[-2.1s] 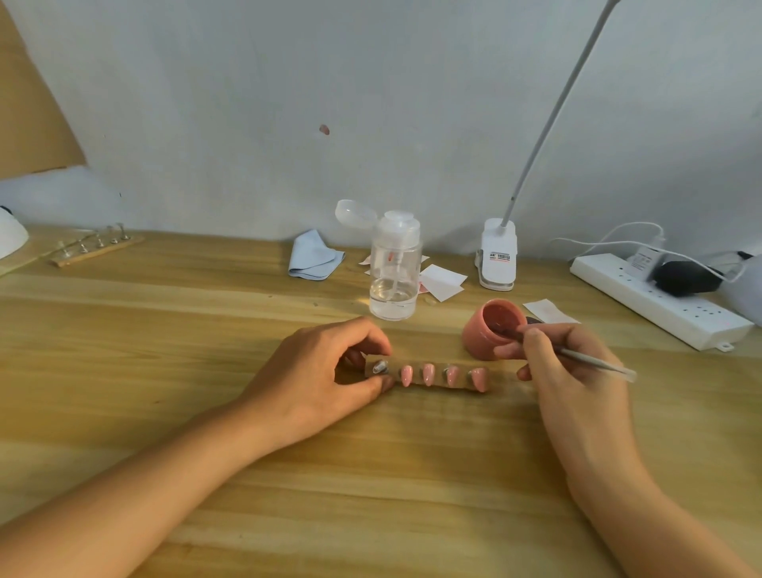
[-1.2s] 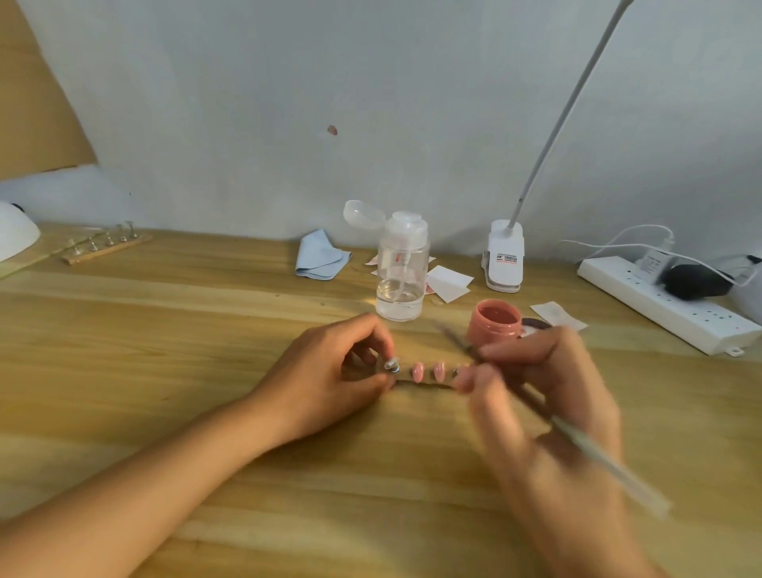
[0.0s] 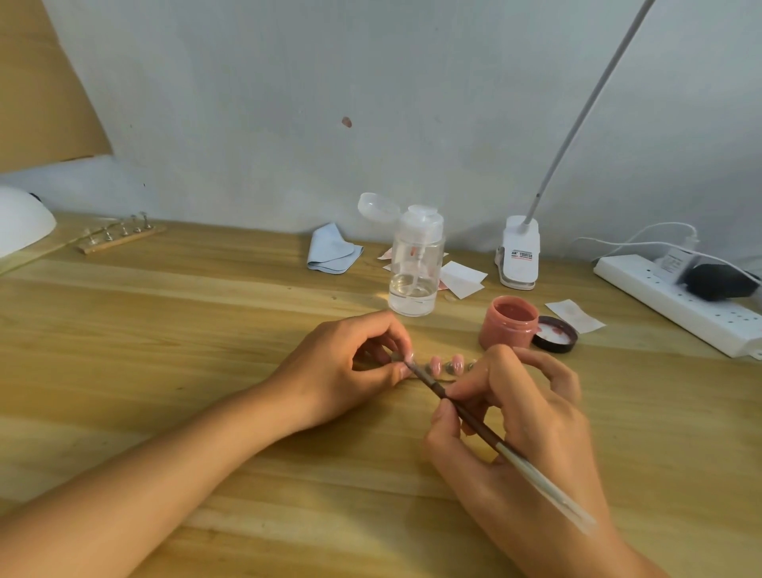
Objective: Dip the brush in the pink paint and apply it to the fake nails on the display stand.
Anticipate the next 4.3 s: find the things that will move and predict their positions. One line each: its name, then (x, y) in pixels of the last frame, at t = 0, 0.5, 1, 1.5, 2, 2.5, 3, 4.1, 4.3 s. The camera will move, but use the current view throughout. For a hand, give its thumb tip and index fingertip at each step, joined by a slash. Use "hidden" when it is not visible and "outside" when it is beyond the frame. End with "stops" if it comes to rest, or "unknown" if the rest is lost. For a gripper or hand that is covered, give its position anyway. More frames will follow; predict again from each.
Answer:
thin nail brush: (498, 443) (603, 381) (603, 361) (591, 353) (519, 450) (509, 433) (516, 432) (515, 429) (513, 440)
right hand: (441, 412)/(457, 402) (542, 336)/(556, 324) (559, 341)/(559, 340) (553, 326)/(551, 331) (461, 383)/(481, 423) (455, 407)/(469, 400) (460, 407)/(479, 408) (460, 395)/(472, 406) (452, 410)/(469, 393)

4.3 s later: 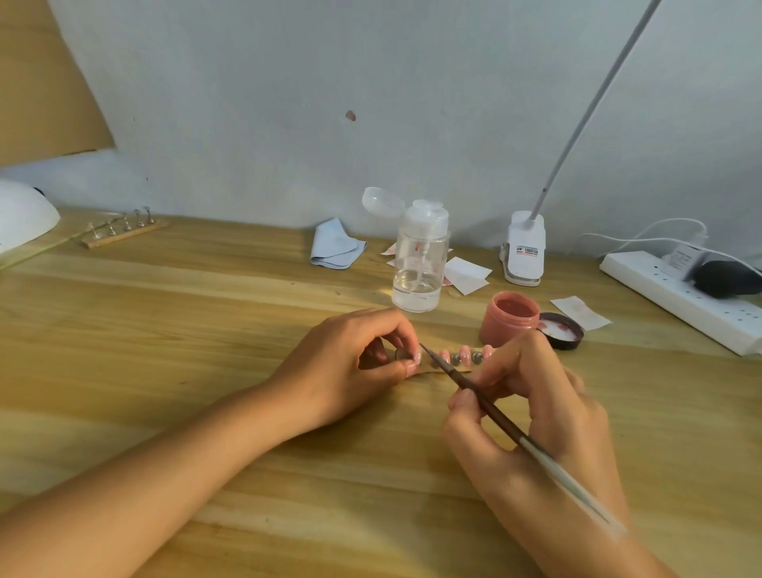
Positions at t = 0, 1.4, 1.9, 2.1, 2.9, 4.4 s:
thin nail brush: (519, 437) (596, 359) (604, 392) (536, 428) (537, 412) (531, 424)
pink paint jar: (510, 319) (530, 327) (526, 322) stops
right hand: (457, 407)/(475, 390) (553, 339)/(544, 334) (542, 346)/(530, 335) (475, 388)/(474, 374) (471, 360)/(486, 388) (446, 389)/(458, 384)

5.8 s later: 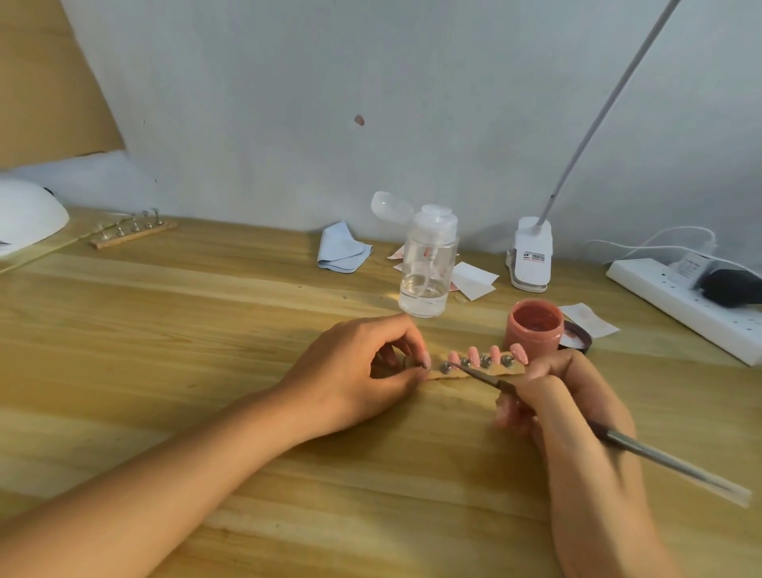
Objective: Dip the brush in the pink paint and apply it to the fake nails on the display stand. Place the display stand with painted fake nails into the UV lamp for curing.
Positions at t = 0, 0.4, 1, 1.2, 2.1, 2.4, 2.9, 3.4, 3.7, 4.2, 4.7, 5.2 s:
thin nail brush: (598, 431) (658, 394) (659, 366) (576, 336) (370, 304) (391, 319) (396, 303) (691, 377) outside outside outside outside
wooden stand with pink fake nails: (470, 365) (470, 368) (481, 386) (484, 385) (484, 385) (480, 386) (637, 422) outside outside outside outside outside
left hand: (425, 374)/(424, 366) (424, 382)/(442, 352) (430, 388)/(441, 342) (428, 389)/(435, 335) (363, 319)/(376, 353) (374, 339)/(381, 374) (386, 330)/(388, 364) (691, 412)/(695, 431) outside outside outside outside
right hand: (513, 365)/(509, 375) (607, 322)/(631, 312) (627, 338)/(651, 291) (595, 354)/(606, 279) (571, 456)/(592, 426) (524, 406)/(528, 385) (692, 475)/(703, 456) outside outside outside outside outside

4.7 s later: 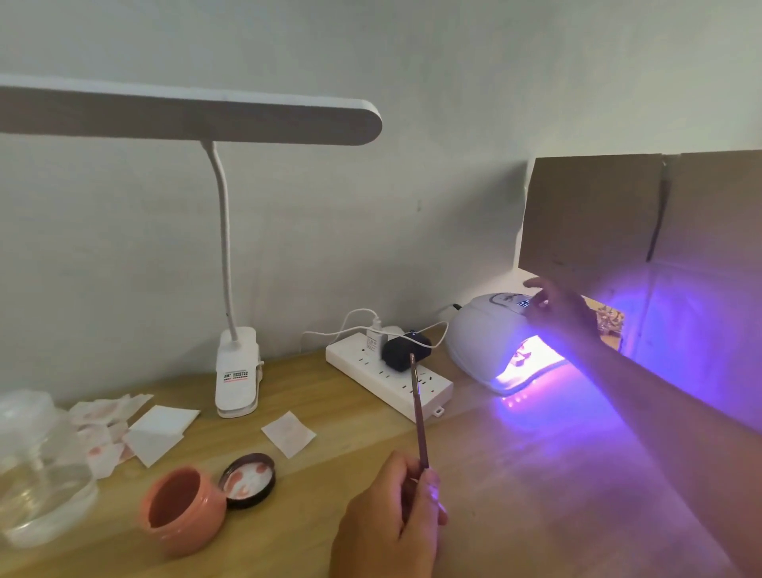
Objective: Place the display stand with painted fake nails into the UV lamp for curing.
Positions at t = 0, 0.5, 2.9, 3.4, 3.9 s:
right hand: (537, 307)/(523, 290) (518, 299)/(505, 298) unknown

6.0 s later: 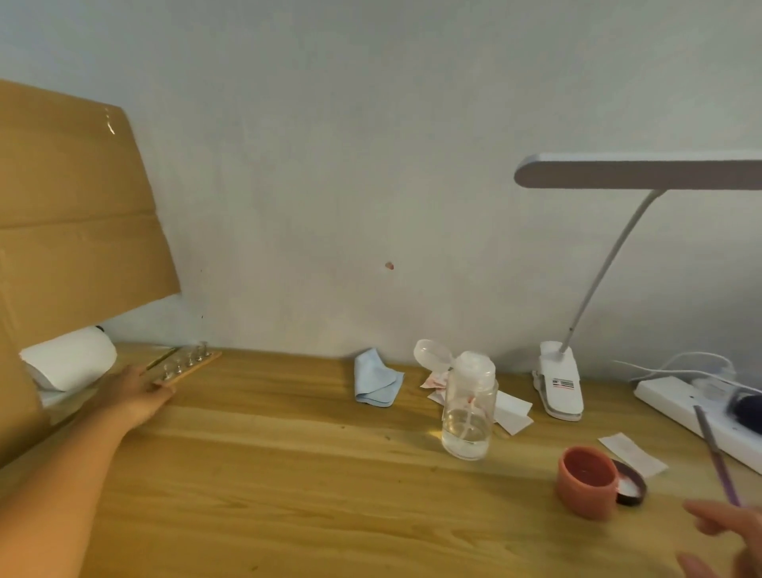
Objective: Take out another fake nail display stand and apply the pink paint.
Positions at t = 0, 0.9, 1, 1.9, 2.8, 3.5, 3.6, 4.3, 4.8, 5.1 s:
thin nail brush: (726, 480) (752, 505) (759, 507) hidden (740, 523) (752, 512) (756, 515) (718, 557) (711, 547) (713, 553)
wooden stand with clear fake nails: (181, 368) (361, 515) (456, 561) (471, 541) (469, 539) (555, 565) (595, 576) outside outside outside
small metal nail tip holder: hidden hidden hidden (424, 526) (424, 514) (497, 530) (534, 535) (558, 554) (556, 554) (555, 547)
left hand: (172, 383)/(154, 380) (409, 555)/(359, 556) outside (404, 524)/(402, 508) (430, 531)/(432, 518) (506, 551)/(498, 532) (544, 556)/(534, 538) (555, 559)/(556, 550) stops
right hand: (603, 575)/(580, 503) (692, 572)/(697, 512) (699, 568)/(705, 513) unknown

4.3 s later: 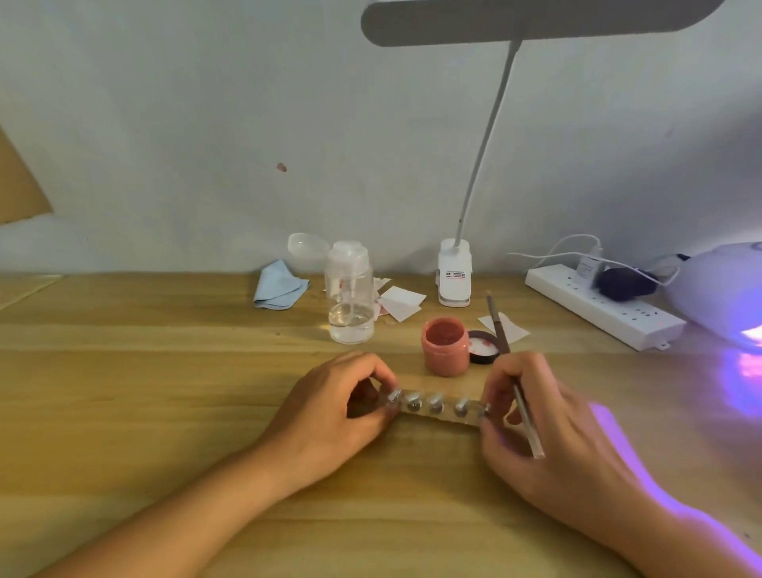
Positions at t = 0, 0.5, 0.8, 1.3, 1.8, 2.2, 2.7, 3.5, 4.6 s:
thin nail brush: (514, 379) (513, 373) (514, 378) (506, 385) (499, 398) (525, 387) (518, 382) (526, 391) (535, 379)
wooden stand with clear fake nails: (437, 409) (435, 407) (433, 407) (419, 412) (412, 411) (375, 403) (361, 406) (364, 401) (330, 389)
small metal nail tip holder: (394, 398) (394, 399) (394, 394) (386, 382) (411, 367) (409, 378) (398, 395) (389, 391) (423, 420)
left hand: (400, 406)/(397, 397) (400, 405)/(396, 397) (399, 404)/(396, 398) (387, 389)/(374, 383) (425, 469)/(407, 384) (355, 421)/(354, 375) (394, 410)/(386, 369) (402, 394)/(388, 385) (430, 428)/(432, 423)
right hand: (482, 434)/(493, 394) (477, 425)/(491, 387) (474, 429)/(496, 390) (457, 449)/(481, 400) (461, 452)/(470, 403) (501, 387)/(493, 404) (506, 372)/(490, 347) (491, 383)/(496, 358) (508, 374)/(501, 356)

